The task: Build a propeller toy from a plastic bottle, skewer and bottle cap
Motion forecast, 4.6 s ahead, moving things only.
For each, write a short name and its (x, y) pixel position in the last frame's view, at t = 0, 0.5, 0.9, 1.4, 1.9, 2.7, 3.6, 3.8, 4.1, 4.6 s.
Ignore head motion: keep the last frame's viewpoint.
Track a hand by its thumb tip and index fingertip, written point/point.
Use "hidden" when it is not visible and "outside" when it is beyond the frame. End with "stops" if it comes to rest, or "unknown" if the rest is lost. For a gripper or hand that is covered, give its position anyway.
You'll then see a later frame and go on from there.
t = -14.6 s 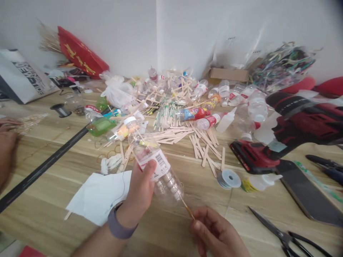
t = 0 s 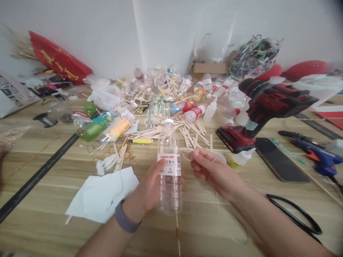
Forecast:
clear plastic bottle with white cap and skewer: (169, 168) (168, 165) (157, 158) (162, 163) (170, 170) (160, 161) (167, 167) (169, 169) (169, 168) (173, 172)
white plastic pull ring on a string: (188, 155) (235, 161) (239, 159) (244, 157) (190, 155) (294, 159) (194, 153) (189, 154) (192, 154) (194, 157)
left hand: (168, 157)/(179, 167) (164, 156)/(173, 163) (155, 151)/(165, 158) (158, 153)/(169, 162) (169, 160)/(174, 165) (158, 150)/(168, 160) (164, 157)/(176, 167) (166, 159)/(176, 169) (166, 158)/(176, 167) (172, 163)/(180, 168)
right hand: (192, 152)/(195, 161) (239, 154)/(240, 169) unknown

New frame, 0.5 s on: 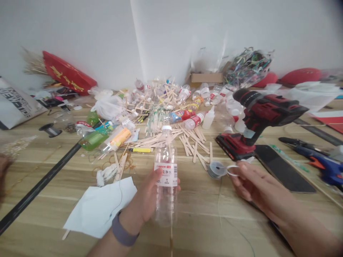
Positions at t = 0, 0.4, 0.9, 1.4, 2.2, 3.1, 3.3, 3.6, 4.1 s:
clear plastic bottle with white cap and skewer: (166, 175) (155, 168) (161, 173) (169, 180) (159, 171) (166, 177) (168, 179) (168, 178) (172, 183)
white plastic pull ring on a string: (233, 171) (236, 169) (240, 167) (188, 164) (292, 169) (192, 162) (187, 163) (190, 163) (192, 167)
left hand: (162, 166)/(172, 173) (154, 160)/(164, 167) (156, 163)/(168, 171) (168, 170)/(173, 175) (157, 160)/(167, 169) (163, 167)/(175, 177) (165, 169)/(175, 179) (165, 168)/(175, 176) (170, 173)/(179, 178)

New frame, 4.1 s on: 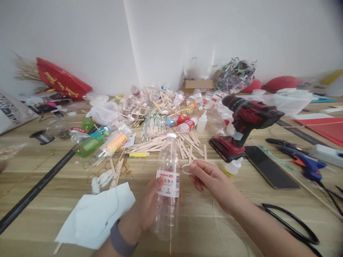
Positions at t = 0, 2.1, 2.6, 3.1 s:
clear plastic bottle with white cap and skewer: (168, 186) (158, 174) stops
left hand: (166, 176)/(175, 181) (156, 166)/(163, 172) (154, 165)/(163, 173) (153, 164)/(163, 172)

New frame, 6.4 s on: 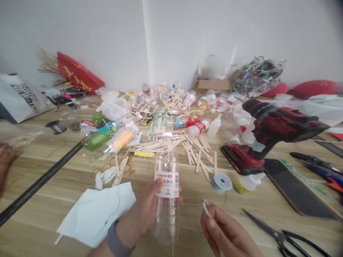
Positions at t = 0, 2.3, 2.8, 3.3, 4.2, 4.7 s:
clear plastic bottle with white cap and skewer: (167, 186) (155, 179) (161, 184) (168, 193) (173, 201) (163, 189)
white plastic pull ring on a string: (207, 210) hidden (306, 187) (254, 188) (220, 196) hidden
left hand: (163, 177)/(174, 183) (153, 169)/(163, 171) (157, 174)/(168, 176) (165, 181)/(175, 181) (172, 189)/(181, 185) (160, 178)/(171, 179)

